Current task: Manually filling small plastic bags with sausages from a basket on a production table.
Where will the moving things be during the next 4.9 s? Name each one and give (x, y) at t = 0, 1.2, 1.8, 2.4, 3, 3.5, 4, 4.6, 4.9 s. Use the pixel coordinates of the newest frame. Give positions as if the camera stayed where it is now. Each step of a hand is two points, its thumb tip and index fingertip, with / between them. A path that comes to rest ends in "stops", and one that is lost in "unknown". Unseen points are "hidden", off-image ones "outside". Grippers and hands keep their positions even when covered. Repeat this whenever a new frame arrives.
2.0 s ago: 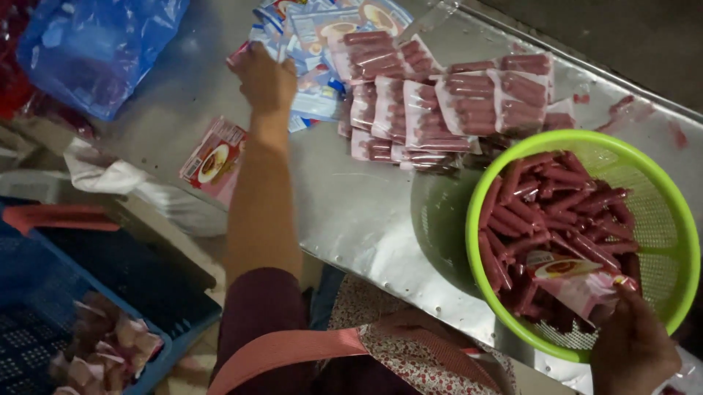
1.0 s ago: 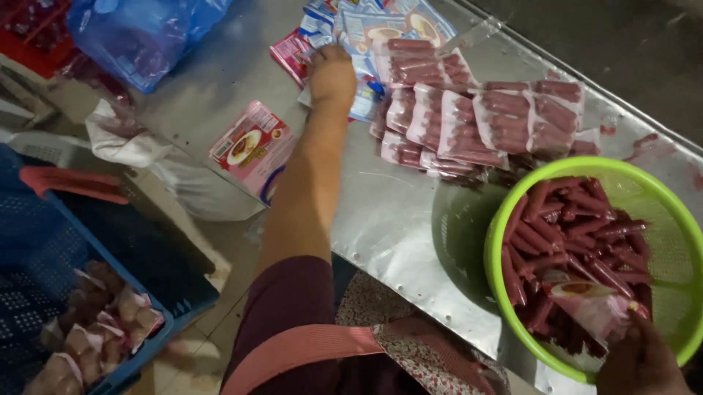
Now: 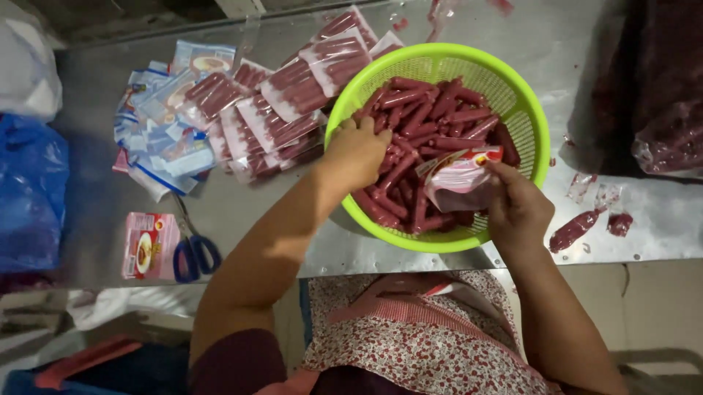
pink printed plastic bag: (461, 179) (413, 160) (436, 164) (477, 149) (475, 145) (478, 136) (488, 139) (476, 134) (475, 133)
handful of red sausages: (368, 123) (404, 107) (406, 110) (454, 123) (457, 124) (437, 94) (469, 133) hidden hidden
handful of red sausages: hidden hidden hidden hidden hidden hidden hidden (423, 156) (441, 125)
left hand: (374, 176)/(384, 137) (434, 128)/(414, 81) (430, 127)/(409, 92) (472, 135)/(460, 112) (464, 135)/(464, 113) (443, 115)/(441, 86) (473, 139)/(470, 123) (425, 178)/(418, 162) (451, 145)/(440, 127)
right hand: (495, 178)/(490, 163) (424, 111)/(426, 112) (431, 112)/(428, 113) (482, 105)/(470, 104) (481, 102)/(472, 100) (493, 100)/(483, 99) (488, 102)/(475, 103) (495, 98)/(484, 98) (490, 98)/(481, 97)

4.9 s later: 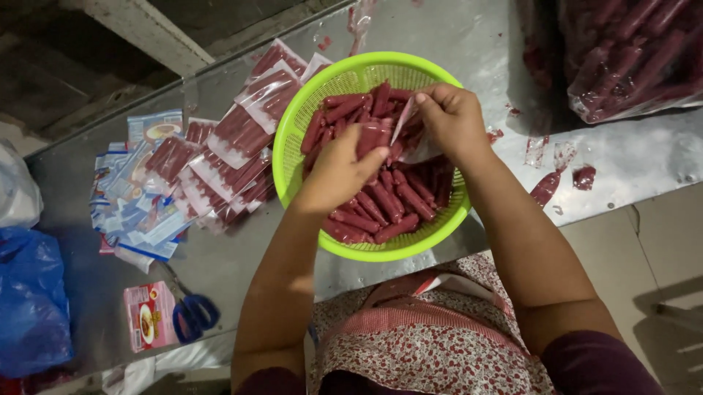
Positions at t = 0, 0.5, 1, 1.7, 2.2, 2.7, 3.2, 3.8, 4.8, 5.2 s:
pink printed plastic bag: (415, 132) (417, 139) (360, 121) (327, 130) (328, 126) (335, 124) (344, 111) (334, 125) (337, 141) (331, 144)
left hand: (387, 154)/(376, 137) (407, 135)/(411, 115) (340, 116)/(347, 100) (302, 166)/(293, 98) (289, 132)/(283, 108) (304, 124)/(287, 94) (335, 136)/(317, 107) (315, 112)/(288, 92) (321, 162)/(291, 145) (284, 133)/(266, 114)
right hand: (417, 95)/(409, 96) (414, 97)/(405, 97) (405, 78)/(407, 42) (330, 106)/(328, 111) (336, 107)/(325, 98) (344, 125)/(315, 91) (347, 106)/(336, 98) (351, 96)/(317, 110) (356, 94)/(312, 116) (349, 103)/(317, 118)

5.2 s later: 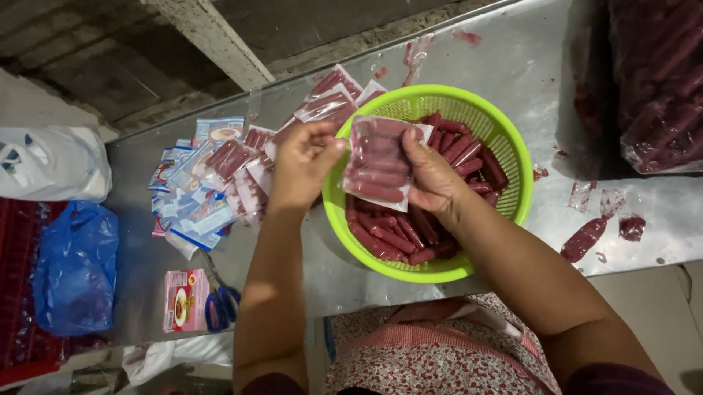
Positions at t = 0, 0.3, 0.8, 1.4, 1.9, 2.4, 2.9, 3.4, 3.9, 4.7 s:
pink printed plastic bag: (380, 160) (377, 169) (378, 170) (381, 167) (378, 164) (381, 159) (275, 172) (197, 130) (248, 131) (248, 131)
left hand: (344, 144)/(330, 126) (340, 147)/(351, 127) (347, 169)/(343, 136) (345, 203)/(351, 187) (342, 204)/(345, 186) (356, 153)/(330, 136) (252, 154)/(252, 152) (172, 119)/(178, 119) (188, 203)/(186, 194) (180, 294)/(179, 297)
right hand: (407, 124)/(373, 135) (394, 136)/(383, 149) (396, 138)/(383, 149) (401, 124)/(371, 141) (404, 130)/(381, 143) (405, 121)/(405, 128) (414, 124)/(386, 134) (403, 142)/(393, 137) (397, 145)/(388, 138) (386, 158)/(377, 154)

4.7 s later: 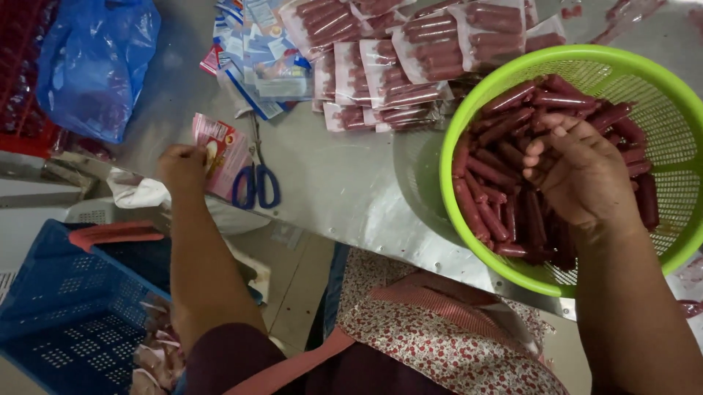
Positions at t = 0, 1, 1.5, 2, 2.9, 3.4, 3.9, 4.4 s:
pink printed plastic bag: (222, 156) (225, 151) (211, 125) (437, 129) (614, 131) outside outside (692, 196)
left hand: (202, 148)/(200, 150) (191, 137)/(194, 132) (173, 117)/(177, 114) (387, 114)/(388, 117) (603, 144)/(609, 127) (610, 118)/(623, 85) (570, 148)/(583, 86) (560, 135)/(564, 102)
right hand: (553, 131)/(545, 121) (551, 133)/(543, 124) (525, 146)/(514, 130) (472, 156)/(462, 134) (649, 121)/(626, 153) outside outside outside

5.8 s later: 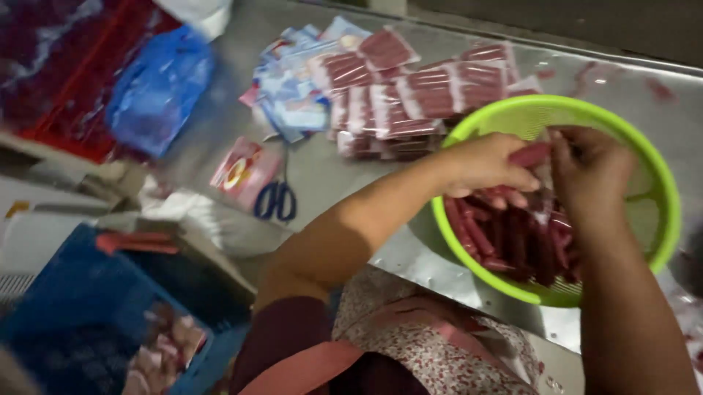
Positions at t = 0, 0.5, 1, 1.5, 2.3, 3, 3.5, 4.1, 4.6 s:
pink printed plastic bag: (544, 181) (518, 182) (530, 166) (507, 141) (546, 134) (592, 131) (549, 137) (537, 142) (537, 148)
left hand: (536, 184)/(538, 176) (520, 168)/(526, 146) (516, 161)/(516, 160) (485, 122)/(527, 97) (521, 95)/(540, 74) (479, 155)/(477, 155) (495, 108)/(510, 84) (539, 97)/(538, 89) (570, 121)/(550, 117)
right hand: (554, 135)/(549, 129) (529, 138)/(526, 132) (536, 133)/(528, 131) (529, 169)/(522, 121) (572, 150)/(556, 117) (638, 133)/(626, 110) (661, 127)/(588, 102) (597, 132)/(574, 124) (624, 132)/(545, 125)

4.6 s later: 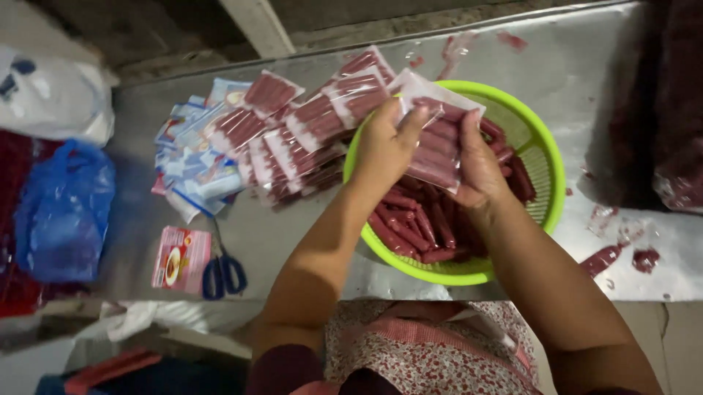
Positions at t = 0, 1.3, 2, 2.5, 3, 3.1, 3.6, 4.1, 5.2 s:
pink printed plastic bag: (434, 132) (268, 105) stops
pink printed plastic bag: (181, 260) (181, 260) (178, 256) (168, 227) (213, 227) (226, 229) (281, 215) (308, 230) (490, 142)
left hand: (428, 113)/(418, 111) (183, 175)/(181, 169) (198, 256)/(189, 251) (174, 232)/(180, 239) (212, 223)/(214, 224) (225, 222)/(228, 222) (287, 220)/(287, 215) (298, 236)/(300, 229) (444, 153)/(447, 131)
right hand: (478, 104)/(422, 116) (438, 130)/(431, 126) (434, 148)/(431, 141) (401, 167)/(397, 161) (326, 224)/(317, 208) (303, 232)/(298, 218) (291, 223)/(296, 208) (313, 226)/(319, 221) (530, 126)/(539, 121)

